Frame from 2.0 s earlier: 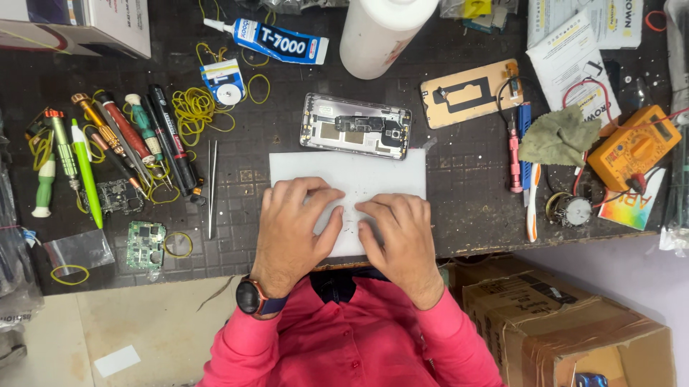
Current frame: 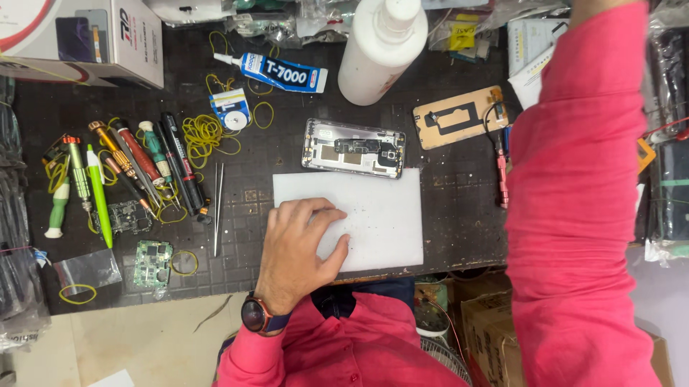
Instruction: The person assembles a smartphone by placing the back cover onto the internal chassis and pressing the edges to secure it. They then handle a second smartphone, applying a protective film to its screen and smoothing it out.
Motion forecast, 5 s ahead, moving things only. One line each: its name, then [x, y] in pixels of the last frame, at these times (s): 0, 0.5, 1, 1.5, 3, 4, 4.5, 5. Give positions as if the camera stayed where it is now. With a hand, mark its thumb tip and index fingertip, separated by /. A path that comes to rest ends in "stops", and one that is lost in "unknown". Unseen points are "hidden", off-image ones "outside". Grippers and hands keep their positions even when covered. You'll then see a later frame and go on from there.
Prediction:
small black speaker module: [357, 146] [357, 146] [357, 146] [357, 146] [357, 146] [360, 144] [372, 134] [423, 167]
left hand: [344, 238]/[340, 215] [344, 237]/[340, 214] [342, 237]/[339, 213] [325, 238]/[317, 189] [339, 251]/[319, 175] [343, 247]/[333, 183] stops

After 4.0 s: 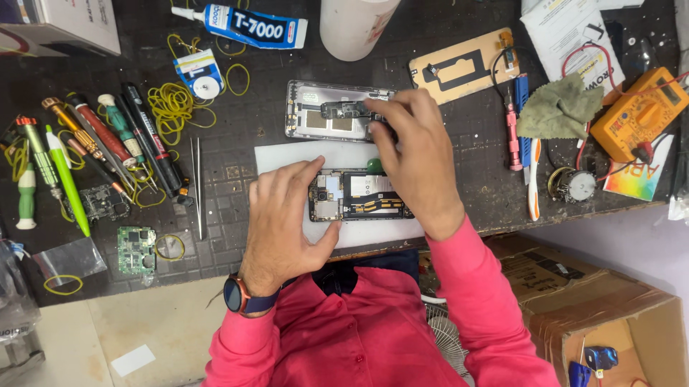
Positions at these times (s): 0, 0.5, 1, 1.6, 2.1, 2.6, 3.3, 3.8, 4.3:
small black speaker module: [348, 110] [361, 98] [419, 133] [422, 193] [416, 193] [411, 191] [411, 190] [417, 194] [464, 130]
left hand: [336, 225]/[319, 157] [335, 227]/[318, 161] [335, 225]/[321, 160] [336, 223]/[326, 167] stops
right hand: [377, 129]/[374, 104] [381, 108]/[380, 100] [421, 164]/[437, 111] [423, 222]/[436, 185] [417, 221]/[429, 186] [409, 222]/[431, 175] [408, 222]/[412, 162] [407, 230]/[411, 163] [471, 125]/[462, 115]

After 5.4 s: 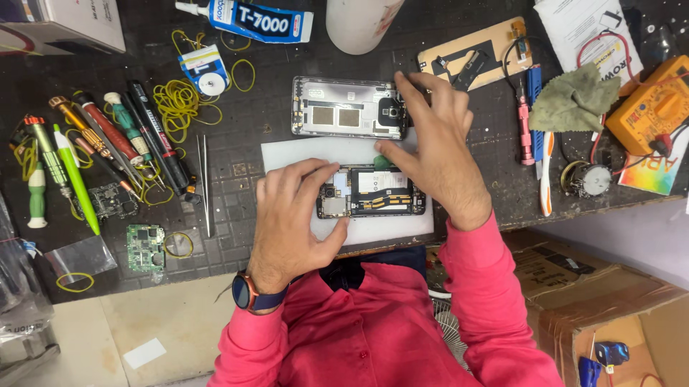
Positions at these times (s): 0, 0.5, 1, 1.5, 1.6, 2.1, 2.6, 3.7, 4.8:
silver phone back cover: [350, 108] [358, 108] [428, 111] [522, 146] [522, 151] [511, 179] [489, 159] [390, 169] [377, 184]
left hand: [343, 222]/[333, 165] [341, 221]/[330, 164] [341, 220]/[331, 165] [342, 219]/[332, 164] [342, 219]/[332, 164] [342, 221]/[334, 167] [343, 221]/[333, 166] [343, 220]/[328, 160] [315, 221]/[296, 158]
right hand: [379, 150]/[401, 77] [387, 148]/[411, 77] [450, 128]/[498, 76] [613, 122]/[546, 91] [607, 127]/[545, 97] [555, 159]/[529, 127] [535, 160]/[490, 125] [387, 200]/[395, 147] [379, 215]/[373, 165]

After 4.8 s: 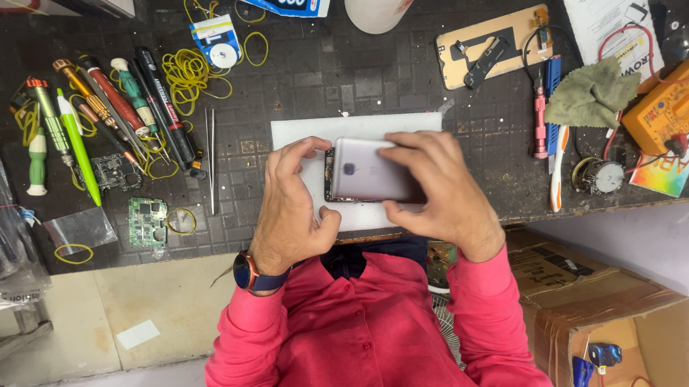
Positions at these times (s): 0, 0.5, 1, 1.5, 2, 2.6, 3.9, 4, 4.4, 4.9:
silver phone back cover: [392, 171] [399, 155] [387, 177] [384, 175] [379, 176] [384, 183] [376, 211] [377, 211] [378, 213] [392, 204]
phone chassis with battery: [379, 175] [379, 175] [379, 175] [379, 175] [378, 177] [384, 180] [376, 207] [377, 206] [379, 206] [393, 198]
left hand: [323, 207]/[309, 139] [320, 204]/[305, 139] [310, 200]/[299, 138] [310, 198]/[305, 138] [328, 188]/[329, 151] [335, 187]/[324, 134] [345, 207]/[341, 200] [346, 207]/[341, 201] [342, 204]/[341, 196] [335, 196]/[329, 169]
right hand: [390, 204]/[388, 151] [402, 186]/[404, 132] [389, 211]/[379, 158] [382, 209]/[371, 156] [377, 207]/[371, 158] [377, 208]/[374, 150] [374, 213]/[383, 204] [376, 218]/[384, 204] [396, 222]/[409, 197] [410, 217]/[429, 197]

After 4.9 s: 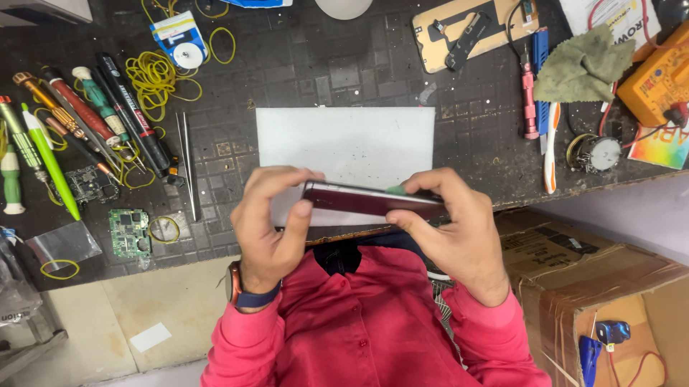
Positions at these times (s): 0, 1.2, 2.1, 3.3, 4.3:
silver phone back cover: [372, 202] [338, 185] [334, 188] [381, 133] [377, 138]
phone chassis with battery: [372, 197] [338, 188] [334, 189] [335, 179] [343, 177]
left hand: [310, 199]/[303, 171] [253, 168]/[328, 140] [259, 177]/[326, 149] [245, 162]/[335, 113] [273, 163]/[334, 111]
right hand: [394, 214]/[412, 193] [359, 242]/[394, 175] [359, 245]/[380, 165] [403, 168]/[393, 145] [405, 168]/[401, 152]

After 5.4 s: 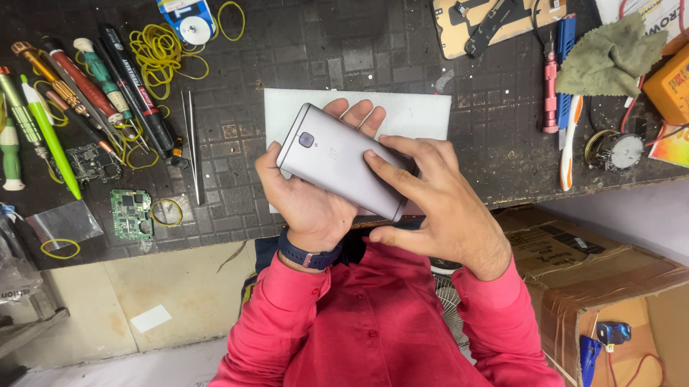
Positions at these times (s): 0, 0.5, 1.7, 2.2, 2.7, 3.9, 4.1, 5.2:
silver phone back cover: [347, 162] [343, 161] [383, 174] [368, 178] [372, 185] [382, 257] [381, 259] [387, 179]
phone chassis with battery: [344, 166] [343, 163] [383, 169] [368, 172] [372, 178] [384, 257] [383, 259] [387, 186]
left hand: [273, 142]/[343, 103] [294, 154]/[338, 103] [342, 179]/[341, 165] [334, 177]/[331, 166] [338, 184]/[331, 175] [340, 169]/[346, 163] [365, 170]/[375, 166] [394, 212]/[383, 185]
right hand: [373, 235]/[368, 157] [365, 221]/[357, 160] [424, 172]/[430, 164] [387, 177]/[400, 168] [397, 186]/[419, 170] [432, 330]/[432, 284] [430, 325]/[428, 306] [409, 205]/[427, 187]

